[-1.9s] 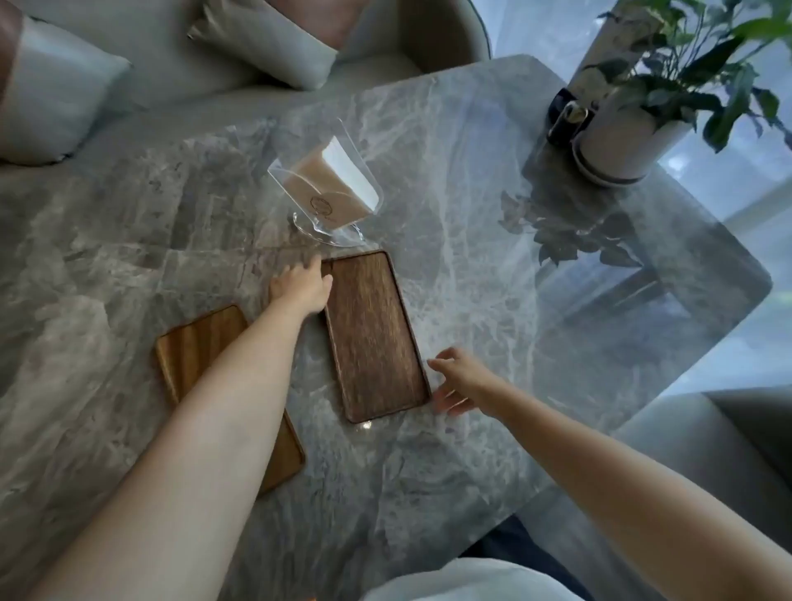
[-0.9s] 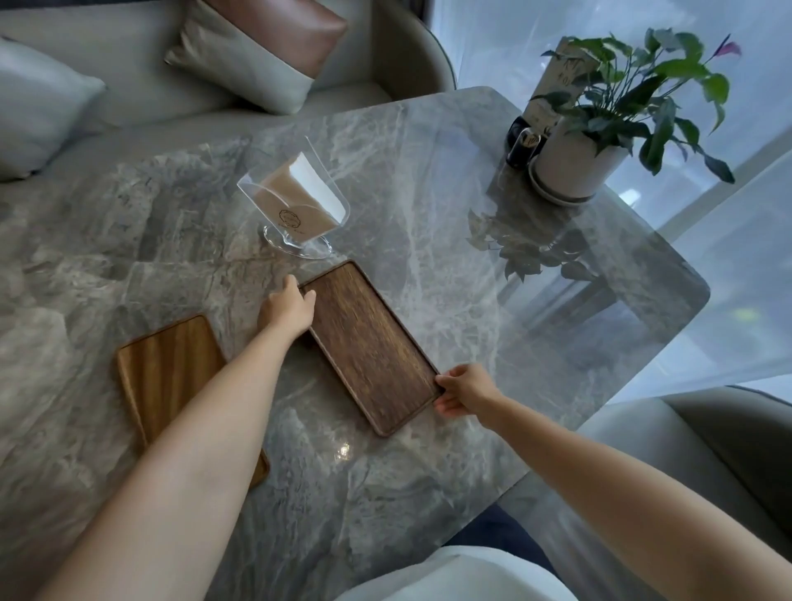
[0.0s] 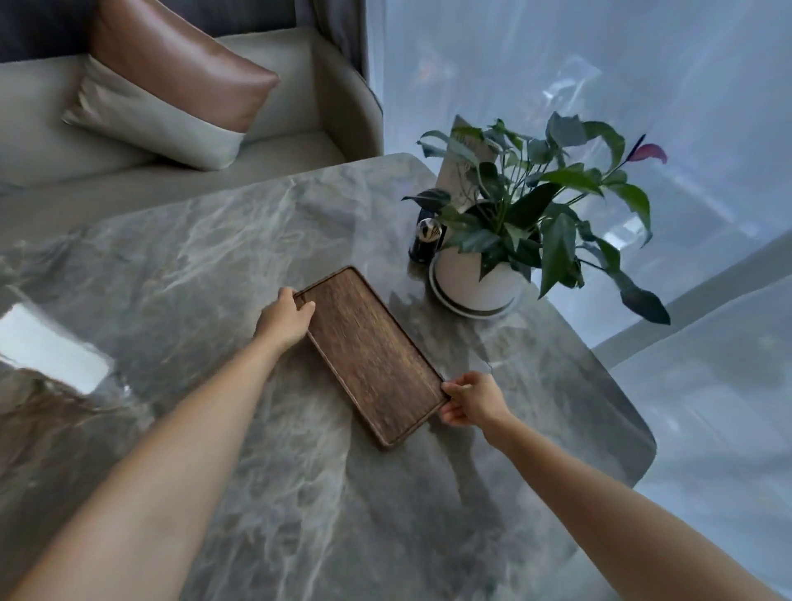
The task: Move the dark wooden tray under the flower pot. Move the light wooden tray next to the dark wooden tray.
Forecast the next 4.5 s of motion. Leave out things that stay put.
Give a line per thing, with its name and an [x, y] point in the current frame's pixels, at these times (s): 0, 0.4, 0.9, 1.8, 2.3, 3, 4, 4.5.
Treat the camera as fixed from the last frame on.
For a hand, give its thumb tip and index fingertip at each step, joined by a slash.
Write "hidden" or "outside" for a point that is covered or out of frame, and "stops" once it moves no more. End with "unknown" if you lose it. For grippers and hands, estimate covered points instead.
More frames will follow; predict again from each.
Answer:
dark wooden tray: [370, 354] [404, 325] [420, 338] [418, 338] [411, 321] [404, 309] stops
left hand: [310, 299]/[291, 292] [350, 275]/[333, 274] [364, 271]/[355, 277] [361, 274]/[354, 278] [346, 272]/[346, 265] [340, 291]/[320, 259] outside outside
right hand: [446, 385]/[447, 392] [476, 360]/[474, 360] [468, 345]/[476, 353] [468, 345]/[472, 345] [470, 355]/[472, 360] [448, 318]/[465, 301] outside outside

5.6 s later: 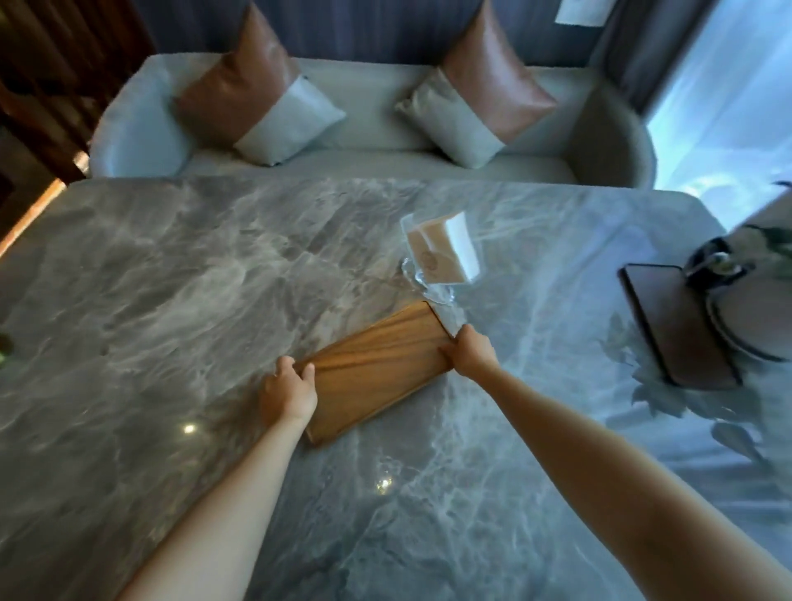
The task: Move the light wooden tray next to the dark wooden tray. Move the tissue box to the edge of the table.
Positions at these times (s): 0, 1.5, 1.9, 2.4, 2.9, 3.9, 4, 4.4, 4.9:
light wooden tray: [374, 369] [614, 325] stops
clear acrylic tissue box: [441, 253] [441, 253] [441, 253] [441, 253] [441, 253] [445, 260] [454, 260] [581, 259] outside
left hand: [307, 364]/[292, 367] [608, 269]/[609, 256] [609, 271]/[606, 263] [621, 268]/[615, 236] [532, 198]/[524, 154] [427, 234]/[410, 218] [436, 233]/[418, 216] [558, 223]/[528, 200] outside/[788, 278]
right hand: [444, 345]/[459, 342] [621, 378]/[627, 390] [618, 374]/[622, 387] [637, 357]/[637, 375] [541, 251]/[594, 208] [457, 278]/[487, 240] [468, 279]/[498, 242] [599, 283]/[638, 237] outside

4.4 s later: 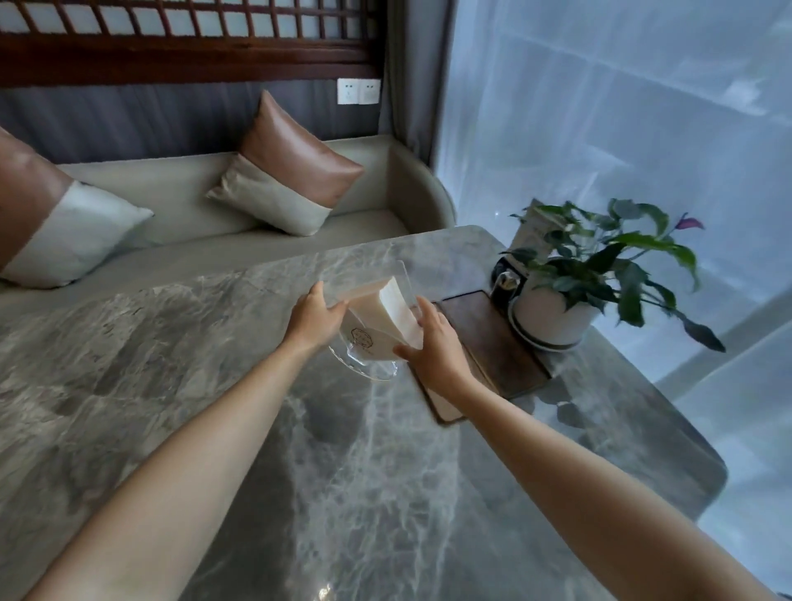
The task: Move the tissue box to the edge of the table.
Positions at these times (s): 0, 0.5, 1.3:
clear acrylic tissue box: [376, 325] [592, 337] [712, 405]
left hand: [345, 298]/[318, 280] [567, 311]/[534, 292] [696, 379]/[657, 358]
right hand: [395, 345]/[414, 292] [615, 360]/[639, 314] [744, 435]/[764, 397]

